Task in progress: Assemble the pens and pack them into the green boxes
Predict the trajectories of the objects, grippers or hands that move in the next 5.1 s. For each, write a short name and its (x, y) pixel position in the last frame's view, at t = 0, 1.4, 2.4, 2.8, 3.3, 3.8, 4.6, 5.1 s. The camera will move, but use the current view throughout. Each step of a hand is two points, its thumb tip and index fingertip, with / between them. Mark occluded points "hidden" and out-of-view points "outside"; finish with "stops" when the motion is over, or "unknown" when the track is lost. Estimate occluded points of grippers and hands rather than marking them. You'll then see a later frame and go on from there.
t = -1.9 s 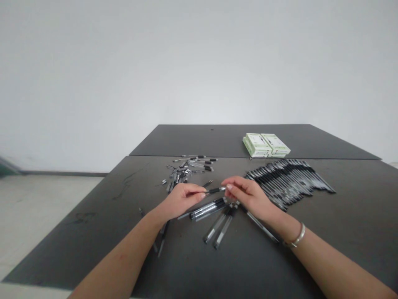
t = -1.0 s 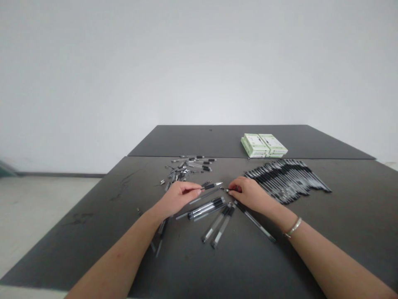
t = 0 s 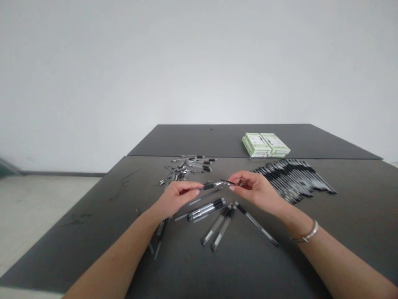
clear pen with black grip: (201, 189) (204, 196) (190, 175) (184, 172) (179, 166) (179, 167) (196, 186) (199, 190)
clear pen cap with black clip: (228, 182) (222, 193) (219, 193) (217, 194) hidden hidden hidden hidden
clear pen cap with black clip: hidden hidden hidden hidden hidden (192, 172) (224, 177) (225, 182)
left hand: (200, 192)/(205, 189) (202, 198)/(208, 197) (189, 178)/(193, 174) (184, 175)/(188, 170) (179, 171)/(182, 166) (179, 171)/(182, 166) (195, 189)/(200, 186) (198, 192)/(204, 190)
right hand: (229, 188)/(229, 184) (222, 195)/(220, 191) (223, 195)/(218, 193) (223, 196)/(217, 195) (200, 171)/(197, 173) (194, 174)/(195, 176) (227, 180)/(227, 175) (226, 185)/(224, 179)

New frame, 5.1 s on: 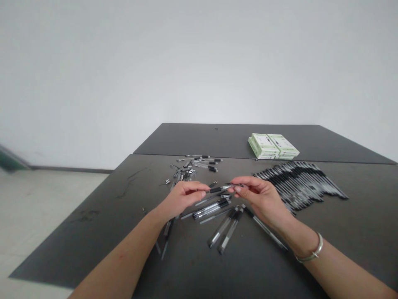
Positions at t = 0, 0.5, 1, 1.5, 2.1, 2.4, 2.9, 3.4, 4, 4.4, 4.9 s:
clear pen with black grip: (208, 192) (209, 195) (209, 197) (210, 195) (231, 188) (258, 190) (268, 201) (267, 202) hidden hidden hidden
clear pen cap with black clip: (235, 185) (231, 192) (227, 195) (229, 194) (251, 176) (254, 168) (251, 183) stops
clear pen barrel with black grip: hidden hidden hidden hidden hidden hidden hidden hidden (183, 204) (181, 204) (189, 187)
left hand: (206, 194)/(212, 192) (207, 197)/(215, 197) (208, 198)/(213, 198) (208, 198)/(214, 198) (205, 186)/(209, 187) (190, 174)/(192, 172) (179, 172)/(181, 169) (187, 184)/(187, 185) (192, 189)/(189, 189) (191, 186)/(189, 191) (195, 179)/(195, 186)
right hand: (236, 188)/(233, 182) (229, 196)/(226, 189) (231, 196)/(223, 192) (228, 195)/(224, 191) (241, 180)/(238, 181) (249, 174)/(254, 182) (257, 191)/(258, 190) (254, 189)/(256, 188) (227, 192)/(223, 193) (208, 191)/(206, 191) (210, 193)/(210, 193)

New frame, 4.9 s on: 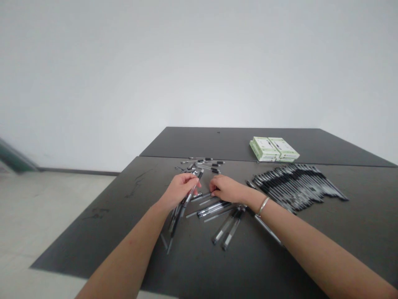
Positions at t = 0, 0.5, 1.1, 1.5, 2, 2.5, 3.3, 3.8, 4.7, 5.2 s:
clear pen barrel with black grip: (194, 187) (198, 182) (199, 183) (200, 184) (200, 184) (202, 189) stops
thin black ink refill: (206, 194) (231, 180) (236, 180) (237, 179) (237, 179) (240, 183) stops
left hand: (200, 179)/(199, 186) (201, 180)/(202, 179) (201, 183)/(202, 183) (201, 184)/(202, 183) (202, 185)/(203, 184) (206, 190)/(206, 190) (206, 191)/(207, 192) (207, 191)/(207, 194) (205, 189)/(207, 192) (207, 192)/(212, 189)
right hand: (213, 194)/(213, 193) (233, 182)/(232, 182) (240, 182)/(236, 182) (241, 180)/(238, 180) (241, 181)/(238, 181) (244, 183)/(239, 184) (246, 182)/(242, 182) (245, 182)/(242, 184) (248, 182)/(243, 182) (247, 186)/(243, 184)

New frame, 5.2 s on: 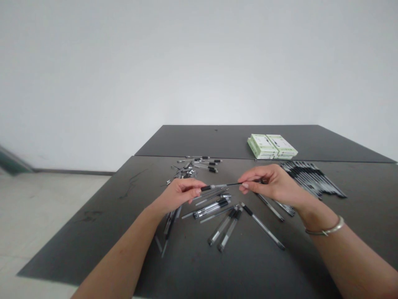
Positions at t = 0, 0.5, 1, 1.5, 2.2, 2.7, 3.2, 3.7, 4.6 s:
thin black ink refill: (236, 184) (230, 186) (227, 192) (225, 184) (240, 173) (240, 174) (241, 174) (243, 174) (238, 172)
left hand: (202, 192)/(208, 189) (206, 191)/(210, 192) (210, 202)/(206, 207) (211, 197)/(209, 202) (208, 192)/(216, 190) stops
right hand: (243, 186)/(240, 183) (230, 188)/(229, 187) (228, 195)/(227, 192) (214, 192)/(210, 197) (229, 176)/(223, 179) stops

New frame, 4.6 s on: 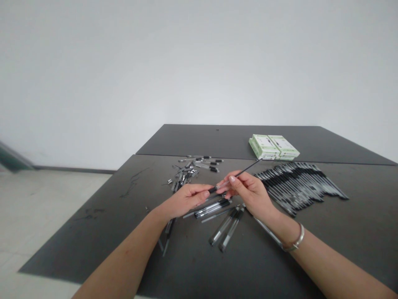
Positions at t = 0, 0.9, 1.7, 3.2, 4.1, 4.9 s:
clear pen barrel with black grip: (208, 193) (214, 184) (210, 192) (209, 192) (202, 187) (181, 167)
thin black ink refill: (241, 173) (242, 170) (242, 173) (236, 176) (217, 177) (187, 154)
left hand: (210, 194)/(219, 193) (203, 184)/(213, 185) (210, 195)/(216, 198) (210, 195)/(213, 201) (204, 192)/(206, 194) (181, 173)/(185, 172)
right hand: (229, 177)/(225, 181) (233, 174)/(230, 175) (237, 170)/(231, 177) (230, 176)/(221, 179) (219, 179)/(213, 180) (191, 171)/(189, 171)

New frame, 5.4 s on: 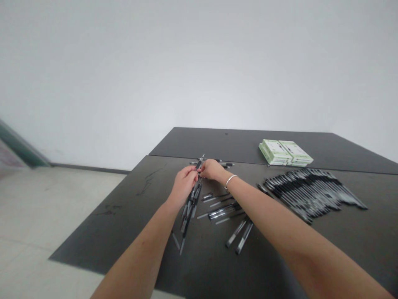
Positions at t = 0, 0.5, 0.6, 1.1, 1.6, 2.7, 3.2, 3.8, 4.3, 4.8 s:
clear pen barrel with black grip: (197, 168) (197, 168) (198, 169) (213, 180) (223, 194) (225, 196) stops
small silver pen tip: hidden hidden (201, 170) (236, 176) (247, 186) (242, 193) (240, 193) (238, 194) stops
left hand: (197, 174)/(201, 173) (199, 175)/(202, 174) (199, 175)/(202, 174) (216, 181)/(220, 182) (227, 194)/(231, 197) (228, 198)/(235, 199) (228, 199)/(234, 199) (229, 201)/(234, 199) stops
right hand: (200, 174)/(201, 170) (199, 173)/(201, 172) (202, 171)/(203, 173) (239, 179)/(235, 176) (246, 188)/(242, 184) (241, 194)/(236, 191) (240, 195)/(237, 194) (239, 194)/(241, 204) (240, 196)/(236, 195) (239, 196)/(240, 205)

